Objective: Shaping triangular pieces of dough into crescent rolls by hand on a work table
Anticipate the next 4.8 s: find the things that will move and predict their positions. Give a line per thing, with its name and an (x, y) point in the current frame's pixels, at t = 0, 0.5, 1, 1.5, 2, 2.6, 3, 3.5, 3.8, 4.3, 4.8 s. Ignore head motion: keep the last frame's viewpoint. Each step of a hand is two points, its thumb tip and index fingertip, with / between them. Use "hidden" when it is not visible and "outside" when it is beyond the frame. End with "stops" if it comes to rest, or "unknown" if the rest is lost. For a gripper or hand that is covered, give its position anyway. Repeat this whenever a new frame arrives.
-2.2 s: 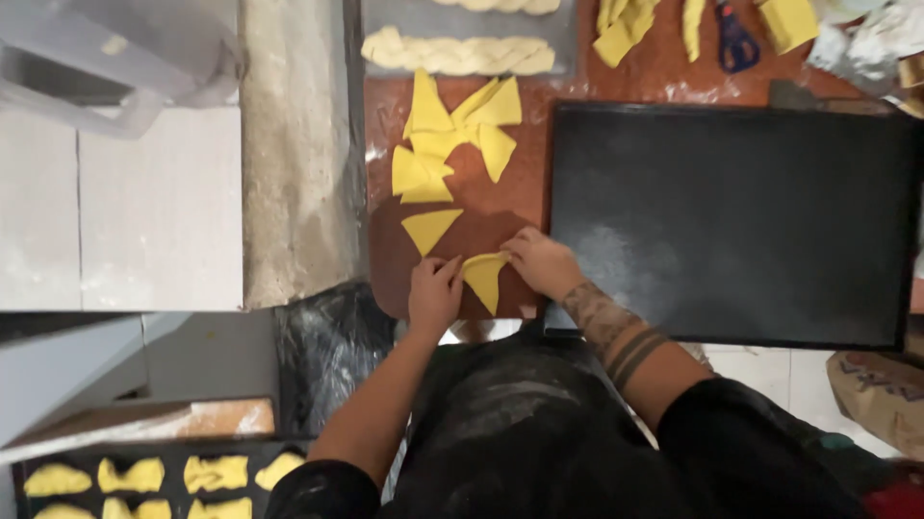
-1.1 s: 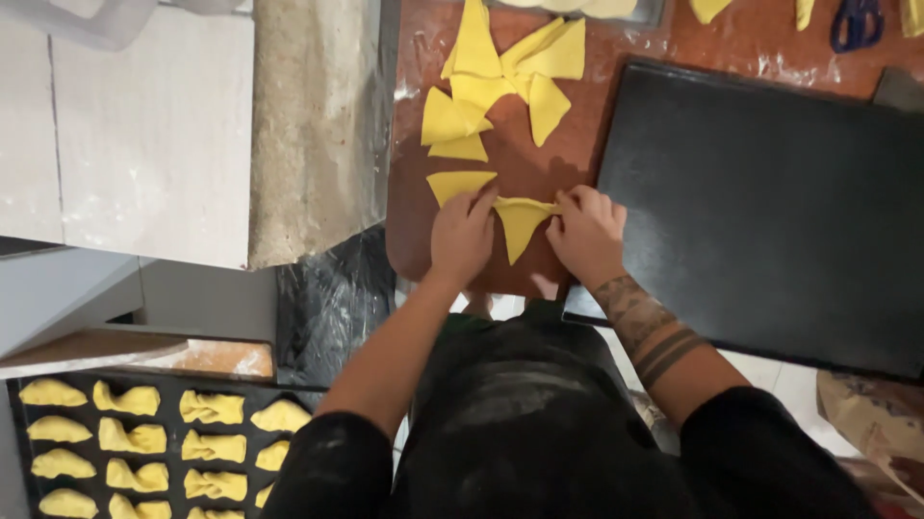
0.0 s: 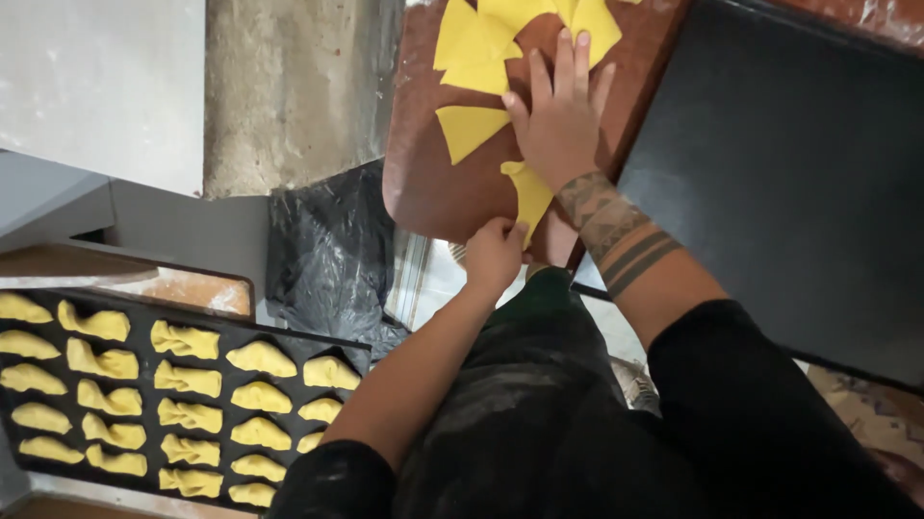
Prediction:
yellow dough triangle: (530, 193) (522, 235) (528, 210) (552, 145) (538, 185) (527, 192) (554, 141) (560, 178) (552, 191) (527, 205) (507, 224)
left hand: (521, 224)/(523, 238) (509, 248)/(507, 255) (517, 254)/(517, 254) (534, 198)/(535, 204) (517, 230)/(519, 231) (517, 231)/(517, 237) (534, 201)/(530, 206) (524, 209)/(529, 222) (515, 215)/(518, 221) (512, 229)/(515, 236) (473, 260)/(473, 247)
right hand: (508, 91)/(533, 47) (493, 160)/(538, 115) (539, 212)/(546, 189) (567, 111)/(587, 71) (502, 113)/(551, 56) (538, 178)/(560, 132) (565, 149)/(576, 132) (505, 124)/(551, 76) (508, 164)/(533, 113) (517, 162)/(548, 127) (484, 232)/(527, 183)

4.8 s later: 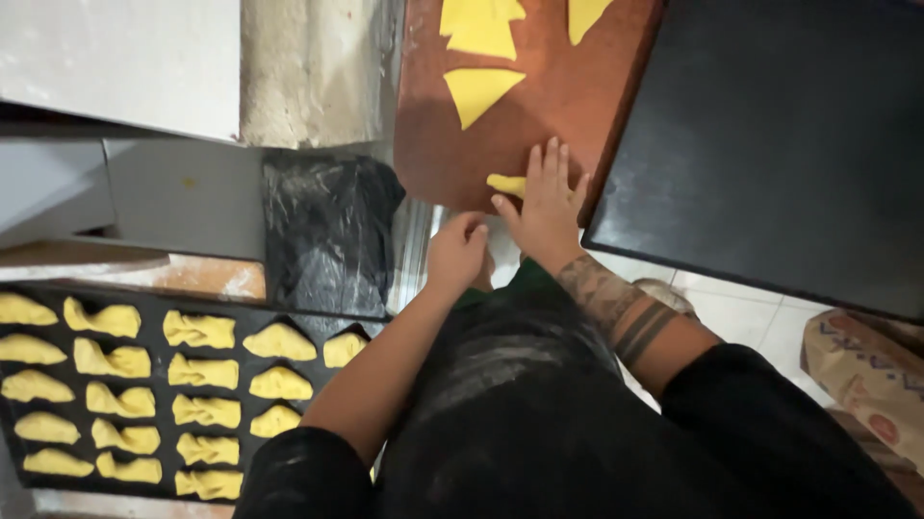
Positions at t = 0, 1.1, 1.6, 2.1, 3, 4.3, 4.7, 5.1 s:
yellow dough triangle: (517, 186) (788, 112) outside stops
yellow dough triangle: (478, 91) (478, 91) (478, 91) (478, 91) (553, 192) (698, 248) (690, 247) (650, 239)
left hand: (485, 225)/(483, 214) (435, 225)/(430, 213) (456, 263)/(440, 253) (481, 191)/(462, 188) (565, 187)/(553, 172) (741, 235)/(717, 220) (668, 231)/(660, 214) (623, 222)/(619, 209)
right hand: (495, 195)/(535, 142) (832, 90)/(811, 85) outside (638, 132)/(632, 120) (555, 212)/(555, 210) (733, 282)/(703, 263) (790, 269)/(762, 262) (754, 263)/(731, 251)

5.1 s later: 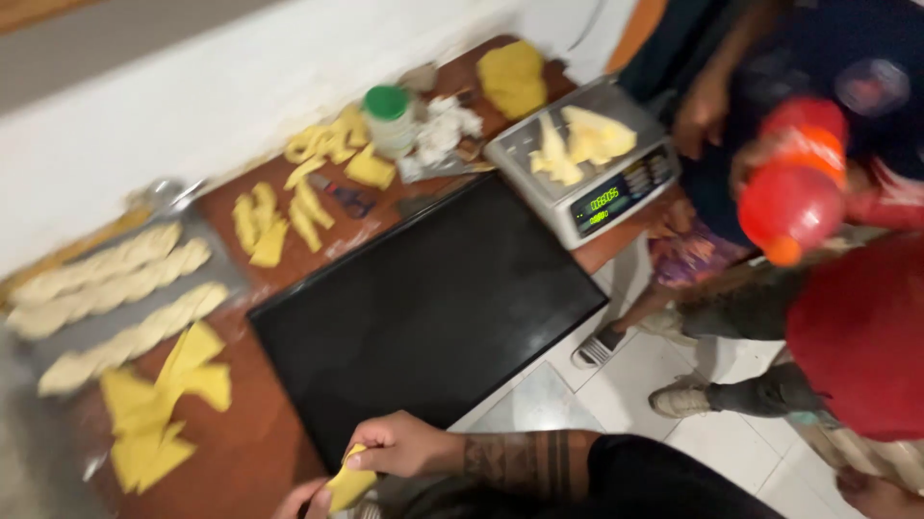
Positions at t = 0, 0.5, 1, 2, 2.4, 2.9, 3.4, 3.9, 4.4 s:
yellow dough triangle: (349, 482) outside (250, 481) (235, 479) (215, 476) (235, 488) (236, 506) (230, 504) outside
left hand: (330, 487)/(333, 476) outside (215, 494)/(215, 483) (212, 510)/(202, 498) (266, 484)/(248, 500) (271, 498)/(282, 500) outside outside outside
right hand: (354, 459)/(350, 460) outside/(300, 518) (266, 447)/(260, 438) (269, 435)/(267, 424) (186, 449)/(180, 423) (167, 492)/(141, 458) (167, 494)/(143, 459) (174, 481)/(156, 441) outside/(181, 461)

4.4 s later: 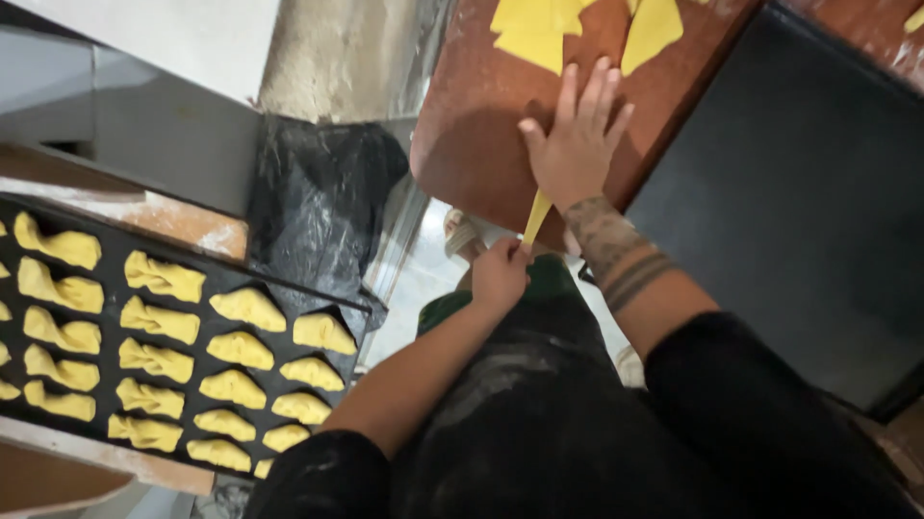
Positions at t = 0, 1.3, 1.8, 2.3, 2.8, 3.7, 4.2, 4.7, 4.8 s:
yellow dough triangle: (541, 206) (562, 171) (547, 169) (593, 107) (579, 141) (565, 152) (552, 147) (529, 173) (529, 191)
left hand: (523, 244)/(526, 255) (537, 211)/(544, 221) (536, 220)/(537, 221) (558, 176)/(559, 179) (544, 186)/(551, 193) (553, 184)/(554, 185) (552, 175)/(550, 185) (524, 231)/(523, 233) (517, 245)/(514, 245)
right hand: (517, 125)/(569, 70) (557, 77)/(599, 23) (546, 157)/(569, 104) (606, 124)/(616, 105) (553, 107)/(585, 55) (579, 168)/(589, 145) (582, 76)/(599, 41) (530, 167)/(560, 127) (516, 197)/(555, 156)

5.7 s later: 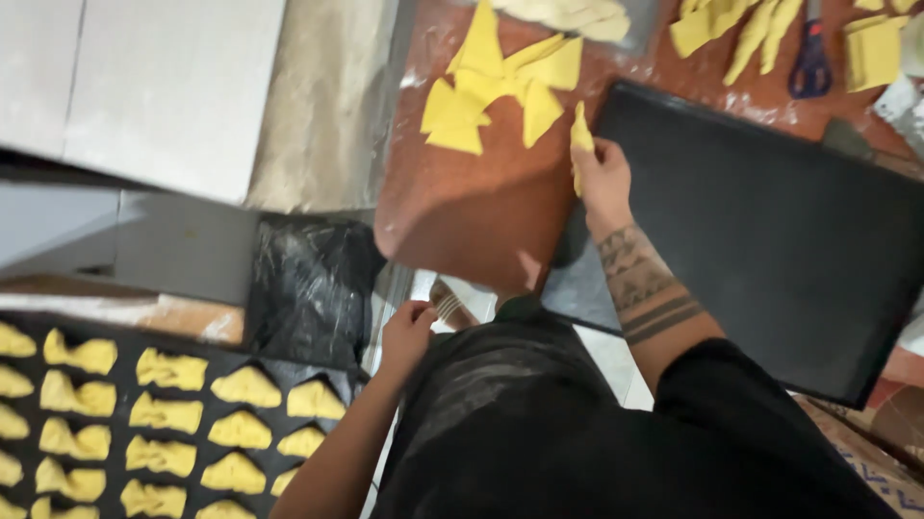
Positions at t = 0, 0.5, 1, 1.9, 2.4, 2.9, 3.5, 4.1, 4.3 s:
yellow dough triangle: (580, 144) (742, 53) stops
yellow dough triangle: (557, 65) (557, 65) (557, 65) (556, 66) (576, 56) (473, 237) (488, 278) (502, 249) (503, 245)
left hand: (432, 310)/(432, 307) (453, 296)/(451, 295) (461, 297)/(455, 296) (455, 316)/(449, 314) (433, 301)/(430, 296) (459, 246)/(451, 232) (498, 271)/(495, 265) (489, 275)/(490, 287) (486, 277)/(488, 289)
right hand: (579, 148)/(587, 144) (747, 32)/(752, 26) (628, 66)/(629, 64) (572, 75)/(578, 45) (590, 54)/(597, 57) (492, 231)/(496, 219) (481, 242)/(491, 241) (500, 210)/(509, 208) (501, 198)/(512, 196)

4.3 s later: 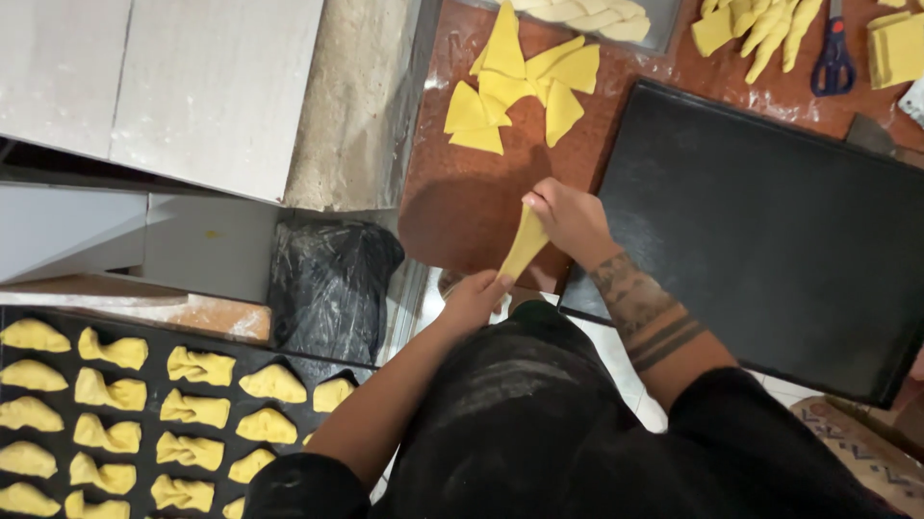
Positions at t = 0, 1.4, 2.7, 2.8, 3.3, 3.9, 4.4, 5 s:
yellow dough triangle: (525, 242) (517, 204) (526, 187) (527, 193) (523, 188) (510, 240) (513, 221) (522, 181)
left hand: (508, 275)/(509, 287) (489, 212)/(481, 211) (504, 192)/(503, 177) (496, 184)/(494, 179) (520, 235)/(506, 228) (505, 266)/(516, 277) (504, 280)/(513, 282) (515, 242)/(522, 246)
right hand: (524, 196)/(534, 194) (542, 167)/(546, 163) (549, 200)/(562, 174) (560, 186)/(569, 165) (503, 120)/(512, 85) (475, 179)/(504, 137) (505, 219)/(518, 187) (530, 170)/(532, 157)

